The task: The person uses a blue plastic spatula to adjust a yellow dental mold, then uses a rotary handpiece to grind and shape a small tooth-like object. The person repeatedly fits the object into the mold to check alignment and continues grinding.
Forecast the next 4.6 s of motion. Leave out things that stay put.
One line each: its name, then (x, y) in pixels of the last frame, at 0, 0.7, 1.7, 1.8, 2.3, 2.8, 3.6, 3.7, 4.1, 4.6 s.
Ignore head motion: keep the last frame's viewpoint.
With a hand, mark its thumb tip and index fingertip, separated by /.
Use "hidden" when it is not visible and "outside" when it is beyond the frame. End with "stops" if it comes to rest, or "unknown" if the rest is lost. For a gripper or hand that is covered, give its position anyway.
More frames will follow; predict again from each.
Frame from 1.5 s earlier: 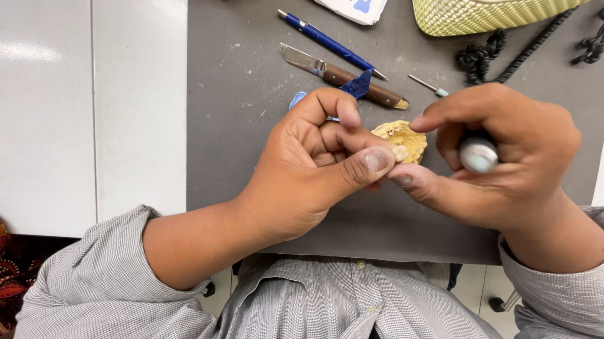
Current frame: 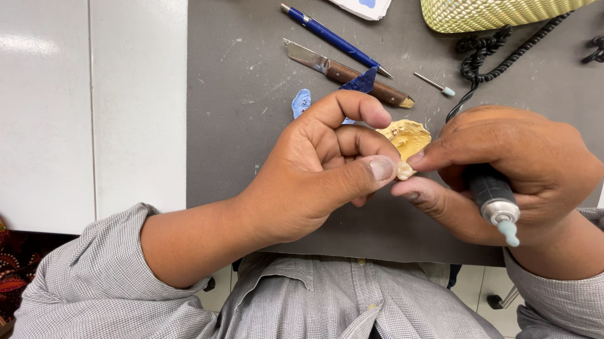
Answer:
black rotary handpiece: (492, 195) (495, 203) (457, 156) (455, 159) (444, 161) (445, 158) (446, 160) stops
small ivory tooth crown: (405, 170) (411, 174) (409, 180) (410, 180) (413, 181) (411, 176) (409, 171) (408, 171) stops
left hand: (381, 162)/(383, 122) (392, 177)/(388, 126) (392, 178)/(392, 111) (392, 180)/(393, 111) (395, 174)/(397, 114) (393, 166)/(395, 113) (390, 162)/(392, 113) stops
right hand: (399, 188)/(424, 153) (407, 186)/(431, 158) (385, 193)/(454, 150) (384, 191)/(453, 150) (384, 184)/(449, 154) (379, 188)/(449, 147) (379, 179)/(450, 150) (379, 175)/(449, 150) (385, 174)/(447, 150) (384, 173)/(447, 152)

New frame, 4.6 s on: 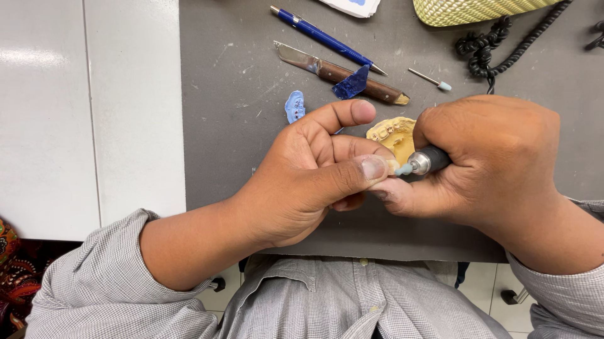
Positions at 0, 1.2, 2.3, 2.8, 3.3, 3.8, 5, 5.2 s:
black rotary handpiece: (429, 161) (429, 159) (427, 150) (427, 147) (438, 138) (464, 183) (444, 158) (435, 165)
small ivory tooth crown: (392, 167) (393, 170) (388, 156) (388, 154) (383, 140) (390, 150) (391, 176) (392, 180)
left hand: (372, 159)/(373, 117) (372, 161)/(369, 118) (368, 149)/(362, 118) (371, 148)/(362, 117) (362, 137)/(369, 122) (369, 147)/(383, 135) (387, 190)/(367, 173) (388, 196)/(369, 179)
right hand: (371, 174)/(432, 150) (368, 174)/(436, 150) (364, 170)/(444, 153) (362, 166)/(435, 147) (376, 162)/(428, 128) (383, 163)/(410, 135) (381, 201)/(449, 150) (377, 207)/(450, 151)

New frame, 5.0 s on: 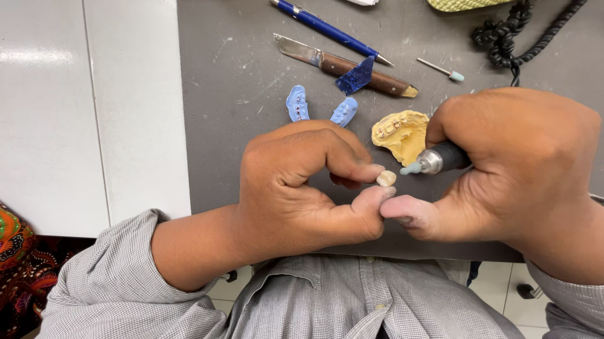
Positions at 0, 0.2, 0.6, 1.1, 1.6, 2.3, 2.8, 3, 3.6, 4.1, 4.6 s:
black rotary handpiece: (444, 158) (434, 165) (434, 170) (432, 176) (433, 179) (435, 181) (446, 175) (436, 177) stops
small ivory tooth crown: (386, 178) (387, 182) (391, 186) (393, 194) (394, 196) (394, 201) (391, 195) stops
left hand: (383, 192)/(361, 176) (383, 198)/(363, 181) (386, 204)/(365, 187) (388, 212)/(364, 193) (389, 215)/(365, 196) (389, 219)/(364, 197) (392, 212)/(361, 196) (395, 211)/(363, 196) (391, 211)/(365, 192) stops
right hand: (378, 202)/(450, 148) (374, 209)/(451, 149) (377, 221)/(461, 161) (372, 226)/(464, 168) (373, 228)/(462, 170) (377, 229)/(457, 164) (380, 230)/(457, 157) (381, 232)/(460, 163) (376, 220)/(464, 168) (373, 218)/(463, 169) (376, 223)/(458, 170)

